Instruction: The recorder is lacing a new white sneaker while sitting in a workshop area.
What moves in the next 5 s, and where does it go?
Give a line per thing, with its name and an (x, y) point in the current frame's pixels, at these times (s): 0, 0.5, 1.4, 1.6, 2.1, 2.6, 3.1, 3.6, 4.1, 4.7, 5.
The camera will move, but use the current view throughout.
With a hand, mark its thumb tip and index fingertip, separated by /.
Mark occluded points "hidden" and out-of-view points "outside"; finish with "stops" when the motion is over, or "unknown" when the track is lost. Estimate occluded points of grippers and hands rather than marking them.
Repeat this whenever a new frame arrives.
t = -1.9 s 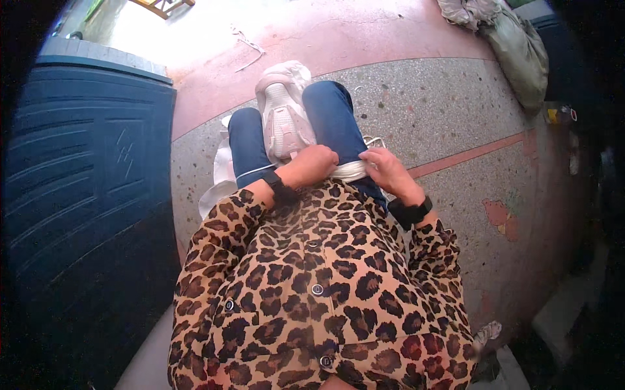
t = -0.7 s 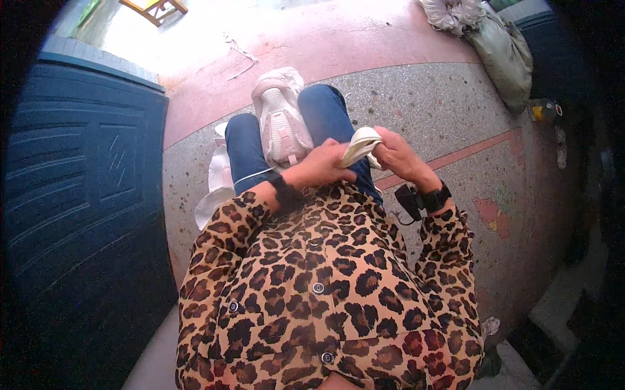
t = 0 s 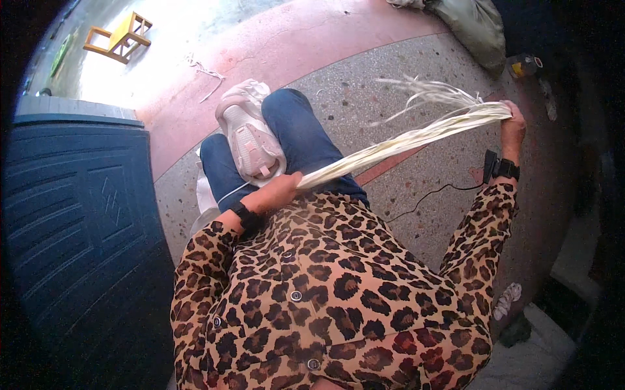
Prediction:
bundle of white shoelaces: (415, 138) (335, 152) (319, 168) (317, 164) (337, 179) stops
single white shoelace: hidden hidden (281, 163) (284, 151) (279, 123) (315, 164) (261, 165) (257, 125) (264, 116) (261, 122) (260, 122)
pinkish-white sneaker upper: (251, 143) (251, 143) (251, 143) (251, 143) (251, 143) (251, 143) (251, 143) (259, 145) (262, 148) stops
left hand: (299, 190)/(300, 187) (290, 182)/(292, 178) (274, 169)/(272, 164) (264, 177)/(265, 179) (282, 134)/(285, 134) (292, 192)/(289, 194) (233, 181)/(236, 181) (252, 135)/(243, 133) (258, 130)/(248, 132) stops
right hand: (502, 109)/(505, 100) (377, 157)/(380, 147) (289, 164)/(289, 160) (306, 139)/(308, 139) (286, 133)/(278, 126) (314, 112)/(308, 121) (284, 119)/(284, 127) (266, 124)/(267, 121) (271, 120)/(269, 116) (268, 125)/(272, 122) (269, 122)/(268, 121)

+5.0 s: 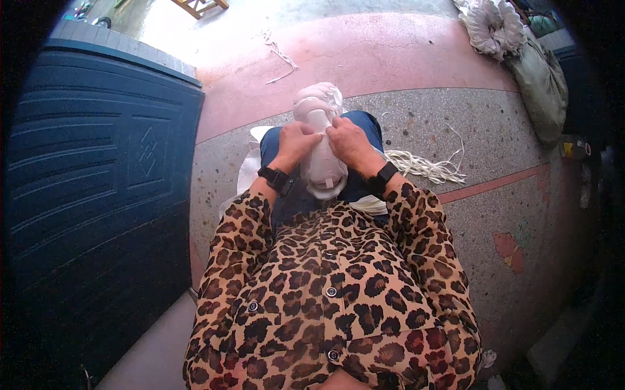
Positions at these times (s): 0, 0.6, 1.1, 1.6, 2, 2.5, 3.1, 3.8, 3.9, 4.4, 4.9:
single white shoelace: (323, 134) (317, 129) (326, 128) (317, 139) (318, 133) (319, 134) (322, 133) (319, 135) (320, 134) (310, 135) (314, 133)
pinkish-white sneaker upper: (322, 156) (323, 155) (324, 163) (321, 158) (321, 158) (321, 158) (319, 160) (321, 163) (322, 161) (308, 159) (309, 167)
left hand: (320, 137)/(311, 135) (307, 131)/(301, 117) (320, 136)/(324, 124) (151, 162)/(151, 163) (69, 243)/(68, 240) (251, 149)/(254, 148) (319, 135)/(323, 139) (313, 136)/(316, 137) (312, 137)/(315, 138) (294, 143)/(299, 134) (309, 148)/(300, 148)
right hand: (332, 137)/(331, 135) (328, 134)/(323, 122) (326, 135)/(327, 125) (408, 149)/(403, 146) (534, 155)/(535, 147) (444, 109)/(440, 100) (335, 138)/(335, 140) (330, 140)/(332, 138) (329, 139)/(330, 136) (320, 150)/(324, 145) (314, 151)/(312, 143)

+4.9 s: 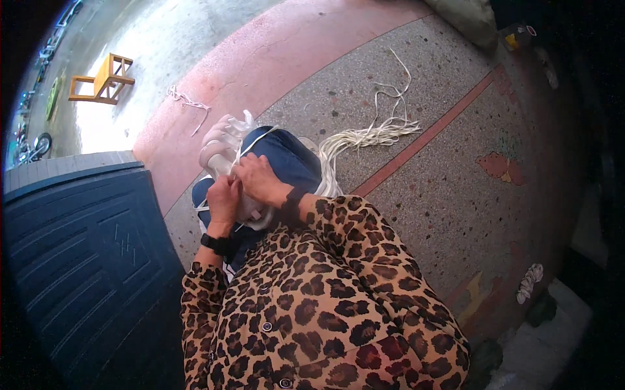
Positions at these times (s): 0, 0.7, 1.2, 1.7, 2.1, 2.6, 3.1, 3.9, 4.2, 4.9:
single white shoelace: (235, 166) (218, 178) (240, 161) (238, 169) (224, 175) (227, 169) (228, 172) (226, 175) (227, 176) (210, 180)
pinkish-white sneaker upper: (246, 195) (241, 187) (242, 188) (240, 189) (238, 190) (241, 188) (240, 188) (238, 190) (232, 195) (234, 200)
left hand: (237, 180)/(231, 183) (200, 206)/(201, 198) (230, 152)/(229, 153) (223, 159)/(224, 158) (220, 187)/(221, 186) (226, 177)/(225, 180) (228, 182)/(226, 183) (224, 185)/(225, 181) (243, 197)/(243, 189) (214, 189)/(219, 188)
right hand: (242, 180)/(238, 175) (452, 58)/(448, 53) (253, 167)/(266, 168) (317, 145)/(318, 144) (230, 172)/(233, 164) (227, 162)/(237, 157) (232, 177)/(238, 173) (231, 183)/(235, 182) (263, 193)/(271, 193) (210, 179)/(208, 177)

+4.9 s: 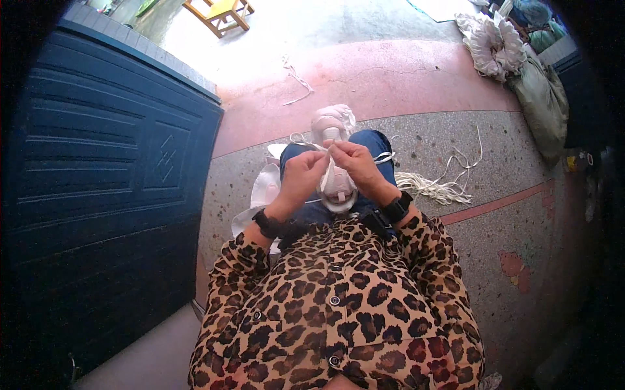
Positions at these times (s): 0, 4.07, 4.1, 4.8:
left hand: (327, 158)/(327, 160) (141, 144)/(148, 148) (127, 155)/(132, 157) (317, 163)/(316, 161)
right hand: (331, 148)/(323, 145) (574, 126)/(569, 121) (568, 132)/(563, 127) (354, 160)/(356, 157)

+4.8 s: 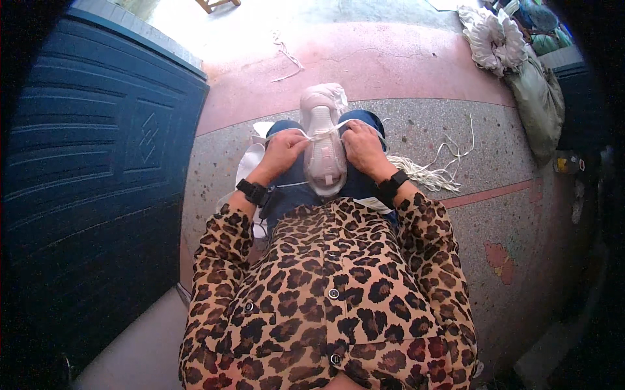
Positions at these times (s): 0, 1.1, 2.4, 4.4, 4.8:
single white shoelace: (323, 135) (322, 134) (320, 132) (342, 118) (333, 133)
left hand: (308, 143)/(307, 140) (311, 143)/(303, 140) (333, 112)/(330, 99) (328, 129)/(326, 142) (182, 88)/(193, 97)
right hand: (346, 141)/(348, 138) (341, 137)/(342, 136) (333, 137)/(328, 130) unknown

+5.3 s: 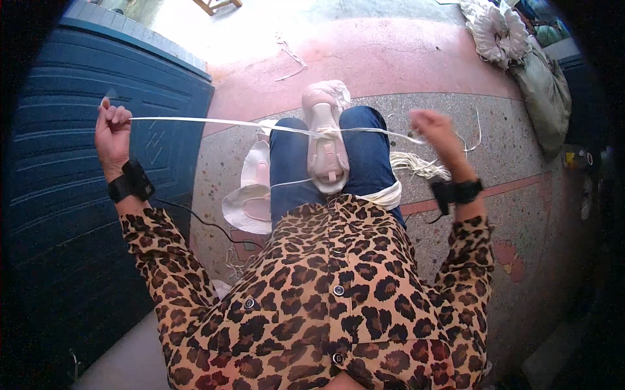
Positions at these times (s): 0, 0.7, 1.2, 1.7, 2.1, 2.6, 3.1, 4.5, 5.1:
left hand: (107, 104)/(113, 97) (305, 150)/(305, 150) (308, 147)/(304, 153) (316, 159)/(309, 150) (315, 155)/(315, 149) (322, 128)/(320, 127) (317, 149)/(316, 148) (326, 154)/(325, 149) (332, 147)/(332, 135)
right hand: (414, 117)/(408, 121) (348, 144)/(352, 146) (346, 149)/(347, 147) (343, 152)/(351, 151) (347, 152)/(346, 143) (342, 151)/(341, 148) (356, 111)/(357, 114) (342, 152)/(336, 132) (352, 129)/(355, 113)

